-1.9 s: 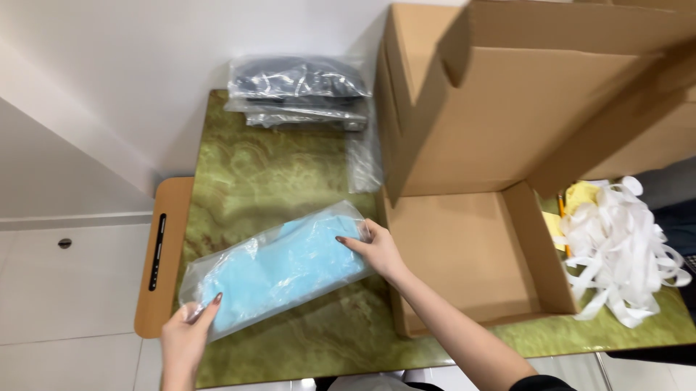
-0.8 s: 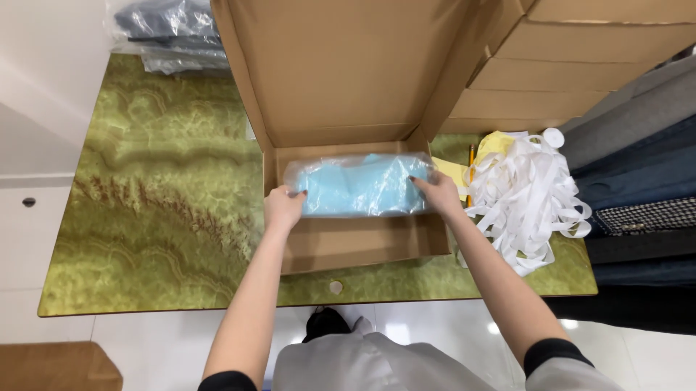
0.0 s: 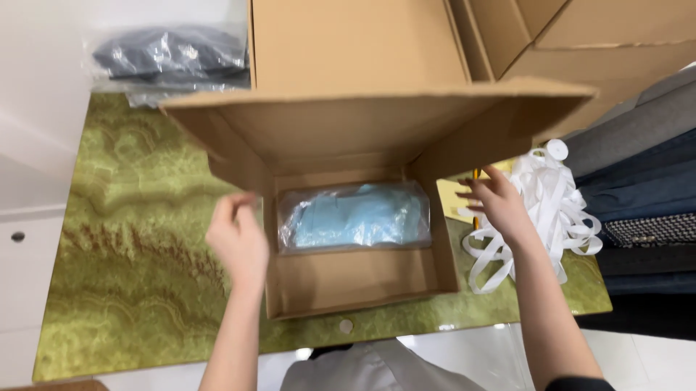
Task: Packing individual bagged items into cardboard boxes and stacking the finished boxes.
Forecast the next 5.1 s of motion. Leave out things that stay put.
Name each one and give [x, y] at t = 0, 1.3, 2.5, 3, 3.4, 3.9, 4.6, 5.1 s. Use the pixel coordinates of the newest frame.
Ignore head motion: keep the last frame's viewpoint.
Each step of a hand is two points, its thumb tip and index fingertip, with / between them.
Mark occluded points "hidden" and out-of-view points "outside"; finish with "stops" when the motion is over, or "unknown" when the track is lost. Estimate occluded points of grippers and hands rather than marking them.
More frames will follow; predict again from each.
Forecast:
brown cardboard mailer box: [359, 206] [361, 237] [375, 218] [370, 209] [366, 209] [365, 200] [361, 191] [367, 195]
left hand: [239, 210]/[251, 195] [281, 374]/[298, 331] [193, 292]/[217, 232] [200, 253]/[203, 195] [219, 226]/[221, 187] [225, 184]/[224, 170] [226, 147]/[241, 154] [236, 152]/[247, 151]
right hand: [469, 183]/[478, 163] [489, 324]/[464, 287] [551, 217]/[511, 179] [552, 186]/[509, 155] [534, 197]/[518, 150] [563, 167]/[509, 138] [552, 142]/[515, 162] [567, 147]/[509, 157]

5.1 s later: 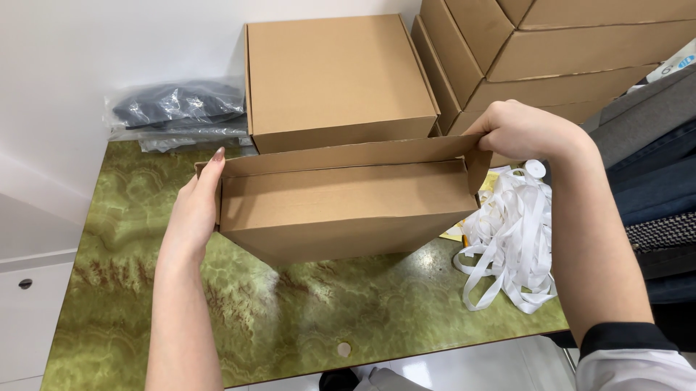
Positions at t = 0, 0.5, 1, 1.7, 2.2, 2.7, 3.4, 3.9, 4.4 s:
brown cardboard mailer box: [348, 204] [348, 203] [344, 202] [350, 213] [346, 218] [358, 281] [350, 271] stops
left hand: [223, 153]/[235, 159] [223, 151]/[232, 156] [220, 149]/[229, 154] [228, 167]/[237, 162] [251, 221]/[212, 184] [252, 335]/[213, 273] [311, 323]/[277, 303] [338, 280]/[324, 253] [314, 305]/[295, 279]
right hand: [496, 142]/[457, 156] [494, 139]/[458, 152] [491, 137]/[451, 129] [476, 169]/[470, 135] [452, 193]/[460, 166] [478, 281]/[495, 225] [429, 290]/[446, 262] [352, 267]/[356, 239] [392, 278]/[401, 248]

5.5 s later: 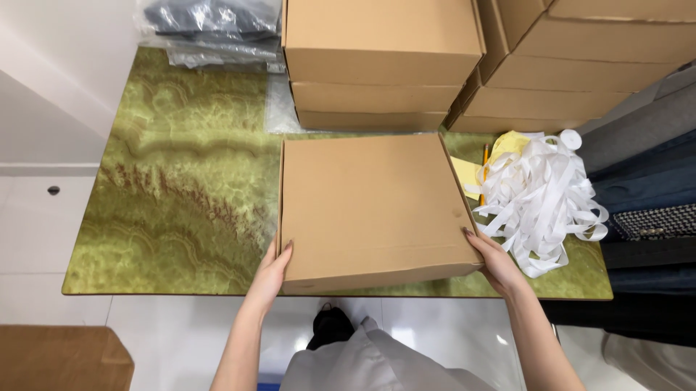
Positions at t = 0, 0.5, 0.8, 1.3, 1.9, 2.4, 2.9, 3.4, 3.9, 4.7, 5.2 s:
brown cardboard mailer box: [375, 212] [392, 214] [411, 182] [416, 72] [397, 15] outside outside outside outside outside outside
left hand: [300, 239]/[287, 225] [282, 262]/[275, 234] [268, 270]/[262, 217] [250, 121]/[218, 63] [286, 23]/[289, 8] [340, 26]/outside outside outside outside [363, 78]/[342, 27] [366, 164]/[342, 122]
right hand: [468, 232]/[467, 227] [519, 246]/[505, 229] [572, 237]/[553, 216] [595, 107]/[568, 93] [528, 41]/[525, 30] [438, 25]/[439, 2] outside outside outside [433, 72]/[445, 41] [438, 165]/[445, 127]

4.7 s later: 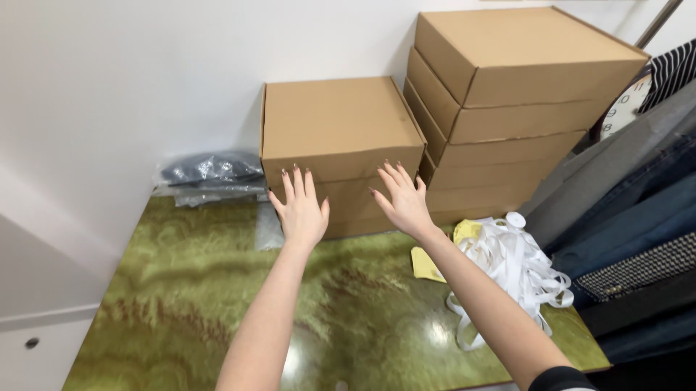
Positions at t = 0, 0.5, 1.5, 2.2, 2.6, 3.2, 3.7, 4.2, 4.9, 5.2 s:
left hand: [326, 201]/[307, 172] [338, 264]/[313, 234] outside outside outside outside [614, 335]/[575, 305] [541, 144]/[513, 117] [496, 41]/[462, 53] [508, 51]/[479, 58]
right hand: [373, 192]/[378, 171] [388, 256]/[389, 228] outside outside outside outside outside [678, 137]/outside [626, 48]/[623, 47] [645, 46]/[635, 50]

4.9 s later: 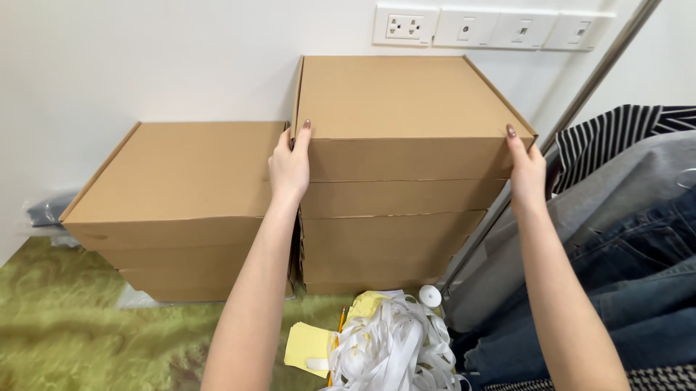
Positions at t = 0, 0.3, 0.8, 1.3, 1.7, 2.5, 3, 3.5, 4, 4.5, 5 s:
brown cardboard mailer box: [405, 112] [414, 123] [418, 162] [425, 203] [426, 311] outside outside outside outside outside outside
left hand: [310, 122]/[295, 126] [306, 141]/[301, 139] [289, 210]/[276, 188] [280, 284]/[270, 238] outside/[224, 378] unknown
right hand: [510, 134]/[518, 130] [522, 140]/[524, 138] [563, 202]/[554, 185] [584, 298]/[579, 266] outside outside unknown

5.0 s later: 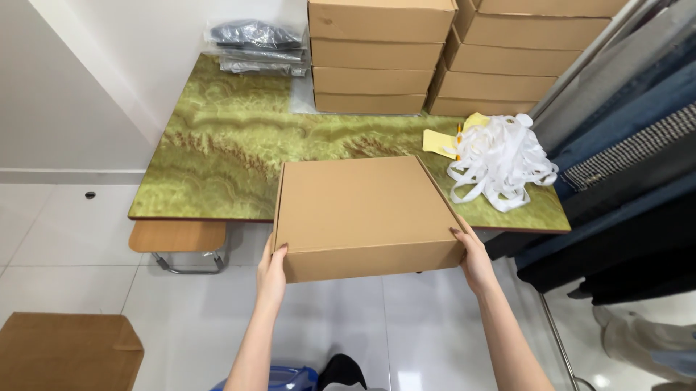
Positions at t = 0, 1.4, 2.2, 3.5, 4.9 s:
brown cardboard mailer box: [364, 215] [358, 130] [354, 133] [360, 77] [371, 73]
left hand: [286, 246]/[274, 231] [300, 161]/[294, 166] [297, 151]/[289, 175] [294, 24]/outside [315, 21]/[281, 2]
right hand: [452, 230]/[454, 212] [414, 154]/[417, 164] [410, 153]/[423, 174] [436, 35]/[476, 9] [436, 33]/[467, 23]

